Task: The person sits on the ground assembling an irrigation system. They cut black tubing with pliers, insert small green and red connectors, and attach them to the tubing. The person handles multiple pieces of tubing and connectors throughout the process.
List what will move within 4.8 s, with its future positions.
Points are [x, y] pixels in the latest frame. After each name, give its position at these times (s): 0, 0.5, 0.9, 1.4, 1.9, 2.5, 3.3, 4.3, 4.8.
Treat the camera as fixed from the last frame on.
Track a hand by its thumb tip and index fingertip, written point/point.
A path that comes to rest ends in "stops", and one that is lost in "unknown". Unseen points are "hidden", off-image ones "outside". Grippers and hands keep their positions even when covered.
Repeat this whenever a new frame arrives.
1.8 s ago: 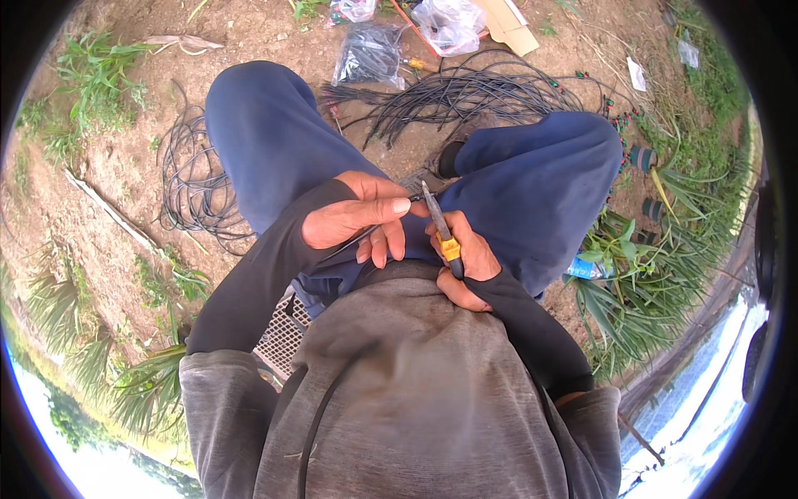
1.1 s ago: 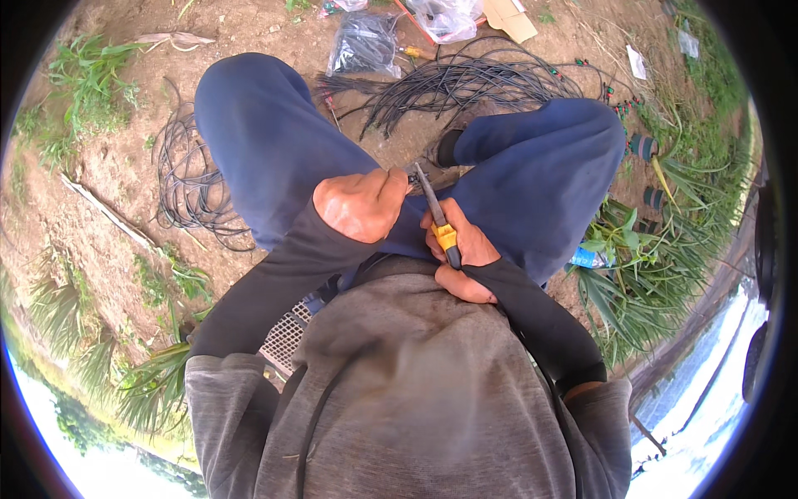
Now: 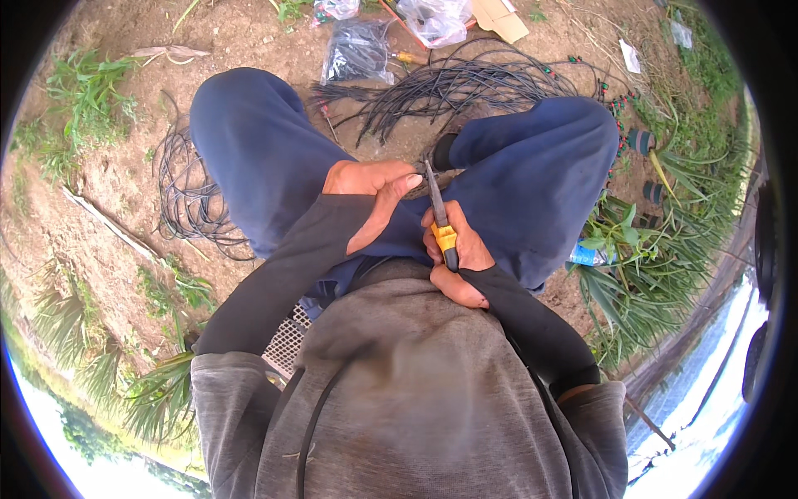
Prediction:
yellow-handled pliers: [443, 223] [443, 225] [455, 227] [446, 237] [448, 224] [446, 217] [491, 186] [676, 154] [440, 93]
length of black tubing: [421, 177] [349, 256] [367, 234] [412, 201] [417, 184] [420, 166] [450, 191] [445, 172] [269, 82]
left hand: [411, 180]/[409, 184] [407, 171]/[408, 203] [409, 177]/[429, 221] [412, 208]/[416, 227] [401, 193]/[406, 176] [411, 176]/[410, 167] [444, 182]/[436, 208] [111, 279]/[119, 264] [65, 89]/[89, 44]
right hand: [442, 269]/[428, 230] [446, 256]/[436, 217] [452, 262]/[438, 229] [449, 266]/[433, 231] [448, 266]/[432, 226] [445, 270]/[428, 224] [460, 210]/[468, 179] [670, 135]/[678, 144] [460, 112]/[453, 90]

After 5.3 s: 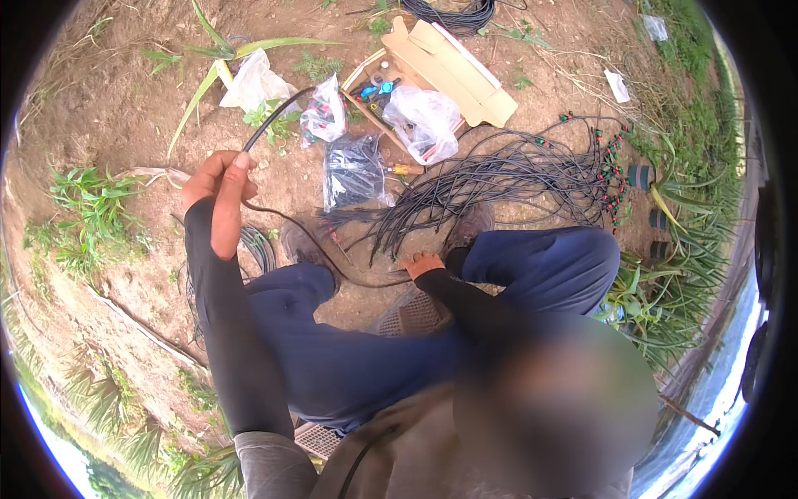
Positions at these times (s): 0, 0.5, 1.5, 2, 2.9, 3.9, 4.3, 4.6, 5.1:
yellow-handled pliers: [430, 248] [423, 270] stops
length of black tubing: [299, 227] [278, 184] [297, 86] [291, 86] [292, 93] [298, 236] [435, 180] [453, 238] [432, 284]
small black connector: hidden hidden hidden hidden hidden [408, 180] [435, 222] [460, 248] [454, 304]
left hand: [241, 153]/[247, 154] [247, 111]/[258, 123] [278, 103]/[283, 115] [279, 102]/[284, 115] [279, 113]/[283, 124] [296, 137]/[318, 126] [423, 237]/[425, 226] [438, 293]/[438, 287] [433, 321]/[433, 316]
right hand: [410, 269]/[408, 263] [403, 231]/[400, 227] [386, 213]/[386, 203] [383, 207]/[383, 194] [384, 191]/[392, 186] [416, 177]/[411, 176] [437, 237]/[443, 225] [477, 252]/[465, 226] [465, 314]/[462, 275]

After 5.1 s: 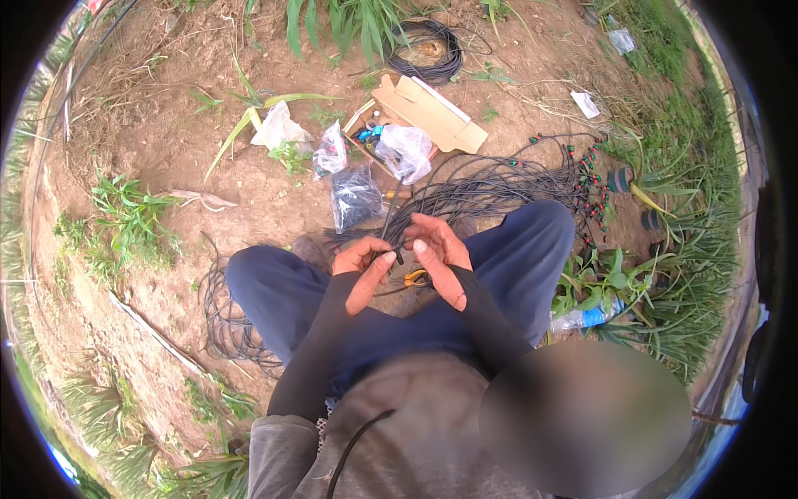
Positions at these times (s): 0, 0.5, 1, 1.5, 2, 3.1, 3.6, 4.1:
length of black tubing: [388, 225] [387, 246] [386, 259] [406, 254] [387, 297] [387, 307] [349, 271] [345, 275]
small black connector: [407, 241] [413, 243] [419, 246] [426, 259] [422, 295] [406, 308] [408, 304] [411, 314]
left hand: [391, 255]/[392, 255] [385, 261]/[386, 272] [370, 276]/[376, 273] [402, 268]/[406, 254] [388, 298]/[397, 297] [390, 312]/[397, 303] [378, 316]/[392, 306] [398, 317]/[400, 321]
right hand: [414, 245]/[411, 219] [403, 277]/[391, 261] [423, 252]/[414, 241] [426, 262]/[423, 245] [419, 306]/[422, 293] [419, 311]/[421, 303] [412, 311]/[411, 311] [423, 323]/[417, 302]

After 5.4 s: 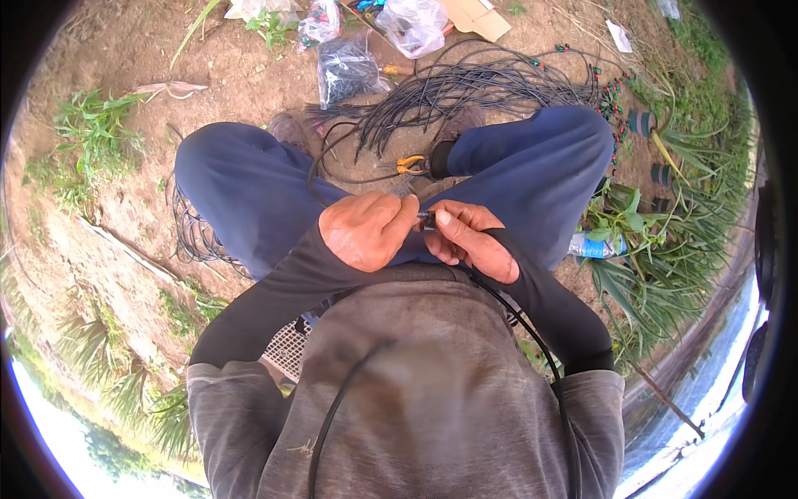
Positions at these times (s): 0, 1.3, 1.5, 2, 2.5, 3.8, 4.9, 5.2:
length of black tubing: [312, 175] [335, 184] [349, 184] [367, 178] [371, 183] [322, 195] [336, 144] [342, 143]
small black connector: [426, 221] [418, 243] [418, 242] [419, 248] [414, 238] [426, 262] [432, 182] [426, 181]
left hand: [400, 222]/[412, 200] [406, 238]/[400, 250] [413, 236]/[400, 255] [415, 232]/[404, 261] [403, 241]/[412, 239] [394, 258]/[398, 239] [420, 199]/[425, 200] [419, 201]/[418, 212]
right hand: [436, 212]/[427, 236] [425, 249]/[429, 242] [429, 248]/[433, 241] [439, 257]/[441, 248] [424, 244]/[432, 232] [421, 237]/[433, 268] [444, 189]/[444, 189] [437, 192]/[440, 191]

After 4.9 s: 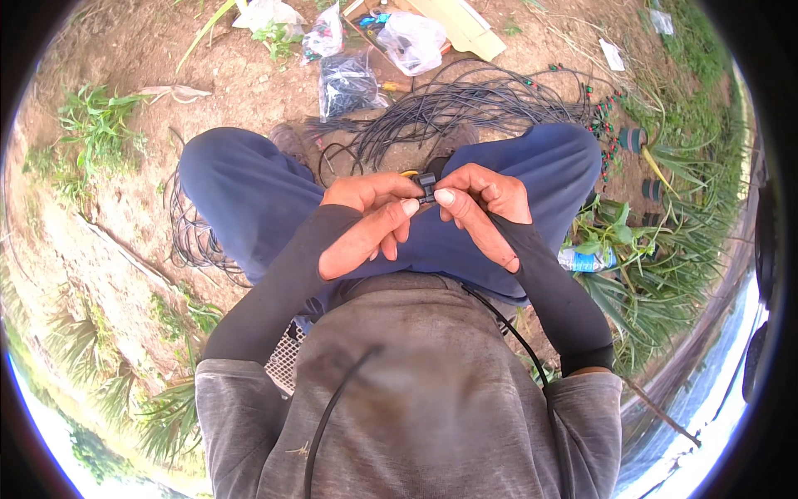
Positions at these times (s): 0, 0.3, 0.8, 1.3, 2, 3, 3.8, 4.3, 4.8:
length of black tubing: [339, 150] [344, 149] [369, 177] [368, 179] [351, 121] [261, 54] [273, 72] [277, 82] [276, 81]
small black connector: [426, 188] [421, 188] [416, 227] [418, 244] [392, 156] hidden hidden hidden hidden
left hand: [415, 203]/[420, 206] [415, 205]/[413, 217] [403, 234]/[399, 249] [408, 257]/[405, 261] [381, 161]/[381, 159] [322, 42]/[318, 47] [349, 45]/[344, 46] [356, 56]/[348, 56] [354, 52]/[347, 54]
right hand: [438, 196]/[438, 196] [431, 198]/[434, 198] [431, 244]/[438, 229] [428, 252]/[441, 246] [402, 169]/[394, 183] [336, 67]/[329, 57] [337, 59]/[335, 57] [338, 51]/[341, 50] [344, 56]/[340, 53]

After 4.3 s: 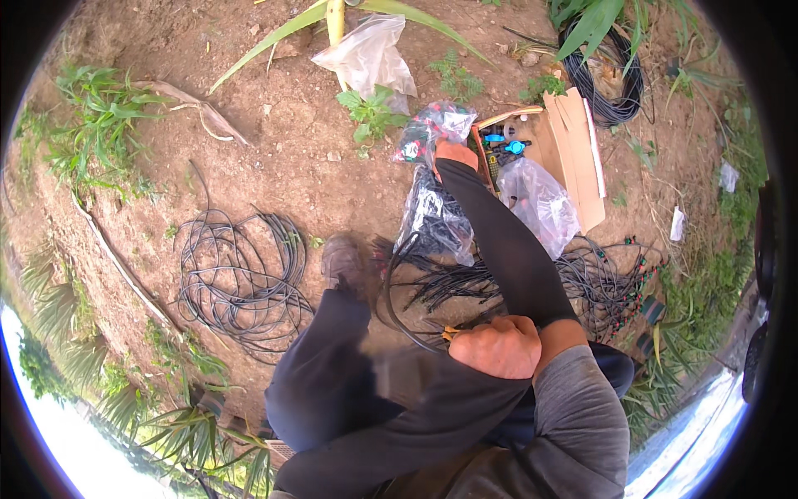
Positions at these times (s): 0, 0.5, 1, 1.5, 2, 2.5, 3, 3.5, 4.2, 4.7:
length of black tubing: [388, 293] [387, 292] [385, 293] [398, 272] [530, 330] [461, 457] [486, 453] [483, 466] [481, 467] [477, 461]
small black connector: hidden hidden hidden hidden [556, 332] [512, 437] [498, 451] [497, 463] [489, 466] [481, 462]
red and green sprinkler nozzle: hidden hidden hidden [475, 169] [581, 320] [560, 434] [532, 455] [525, 461] [512, 460] [506, 460]
left hand: [506, 342]/[500, 340] [508, 341]/[501, 344] [503, 343]/[498, 336] [505, 330]/[500, 331] [541, 352]/[537, 317] [510, 445]/[521, 428] [490, 460]/[494, 445] [491, 475]/[492, 456] [482, 472]/[481, 464] [478, 467]/[473, 460]
right hand: [438, 151]/[441, 148] [441, 158]/[437, 149] [443, 158]/[445, 153] [484, 167]/[486, 173] [593, 333]/[599, 307] [559, 441]/[565, 425] [527, 461]/[530, 448] [513, 468]/[517, 458] [500, 465]/[504, 458] [492, 465]/[496, 461]

